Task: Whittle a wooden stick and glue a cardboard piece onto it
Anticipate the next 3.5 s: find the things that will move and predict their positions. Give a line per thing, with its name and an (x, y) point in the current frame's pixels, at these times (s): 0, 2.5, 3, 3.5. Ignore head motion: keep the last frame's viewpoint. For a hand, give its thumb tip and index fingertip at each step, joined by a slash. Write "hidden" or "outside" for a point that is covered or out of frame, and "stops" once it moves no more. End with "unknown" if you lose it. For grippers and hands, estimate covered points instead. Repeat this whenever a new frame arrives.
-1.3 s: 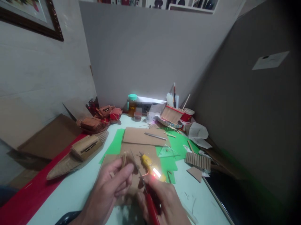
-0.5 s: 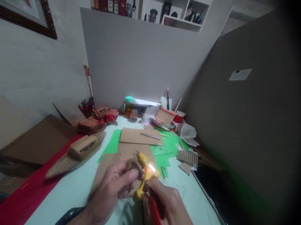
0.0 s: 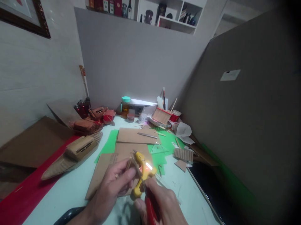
red-handled scissors: (149, 201) hidden hidden outside
wooden stick: (128, 166) outside (162, 216) (162, 216)
small trimmed cardboard piece: (135, 167) outside outside outside
left hand: (137, 167)/(138, 175) outside outside outside

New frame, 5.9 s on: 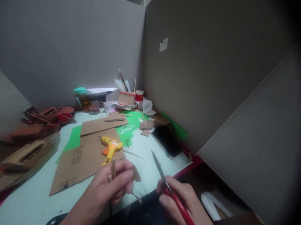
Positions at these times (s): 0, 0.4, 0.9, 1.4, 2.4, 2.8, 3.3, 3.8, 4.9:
red-handled scissors: hidden (156, 169) (134, 159) (124, 183) (128, 180) (132, 186) (139, 170) (136, 167) (126, 168)
wooden stick: (113, 170) (113, 171) (95, 165) (81, 167) (88, 165) (94, 165) (104, 171) (98, 168) (98, 168)
small trimmed cardboard piece: (136, 174) (135, 175) (113, 168) (103, 158) (108, 159) (113, 160) (122, 172) (119, 178) (111, 175)
left hand: (139, 168)/(136, 178) (136, 168)/(128, 185) (114, 163)/(110, 182) (101, 160)/(99, 179) (108, 158)/(109, 170) (112, 158)/(113, 173) (119, 162)/(119, 188) (115, 163)/(117, 177) (111, 164)/(110, 177)

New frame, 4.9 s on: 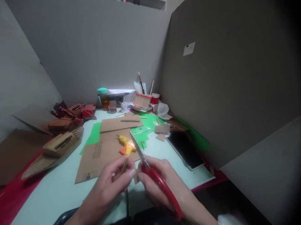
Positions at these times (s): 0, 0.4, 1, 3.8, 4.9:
red-handled scissors: (150, 172) (161, 165) hidden hidden hidden
wooden stick: (124, 167) (115, 158) (115, 159) (112, 163) (128, 181)
small trimmed cardboard piece: (136, 176) (130, 164) (134, 158) (131, 168) (138, 183)
left hand: (137, 165)/(133, 177) (130, 158)/(123, 165) (131, 158)/(126, 162) (126, 160)/(125, 170) (144, 184)/(138, 196)
right hand: (135, 173)/(141, 179) (148, 168)/(150, 169) unknown

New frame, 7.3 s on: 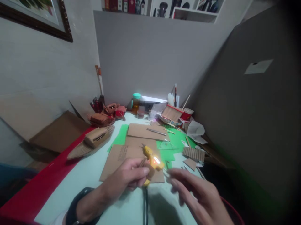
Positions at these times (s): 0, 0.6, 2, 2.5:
wooden stick: (142, 164) (138, 153) (137, 150) (126, 142)
small trimmed cardboard piece: (150, 171) (147, 156) (148, 159) (153, 155)
left hand: (152, 168)/(147, 176) (147, 153)/(141, 167) (149, 154)/(146, 159) (136, 145)/(131, 151)
right hand: (173, 181)/(166, 177) (148, 154)/(152, 162) (145, 157)/(150, 166) (156, 149)/(155, 154)

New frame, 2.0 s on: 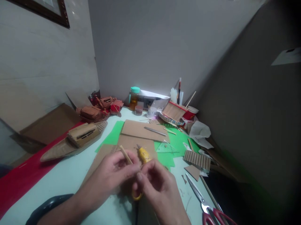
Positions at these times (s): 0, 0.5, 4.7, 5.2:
red-handled scissors: (207, 209) (207, 209) (218, 220) outside
wooden stick: (127, 156) (115, 144) hidden hidden
small trimmed cardboard piece: (140, 170) (146, 165) hidden hidden
left hand: (141, 163)/(138, 169) (127, 149)/(121, 155) unknown
right hand: (135, 170)/(142, 179) (151, 157)/(150, 164) outside (187, 174)/(190, 171)

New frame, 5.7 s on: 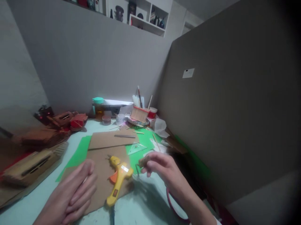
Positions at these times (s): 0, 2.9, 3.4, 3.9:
red-handled scissors: (173, 205) (171, 187) (154, 184) (131, 181)
wooden stick: hidden (84, 183) (80, 183) (66, 180)
flat cardboard scrap: hidden (100, 177) (106, 175) (100, 168)
right hand: (147, 159)/(143, 164) (188, 205)/(178, 191) unknown

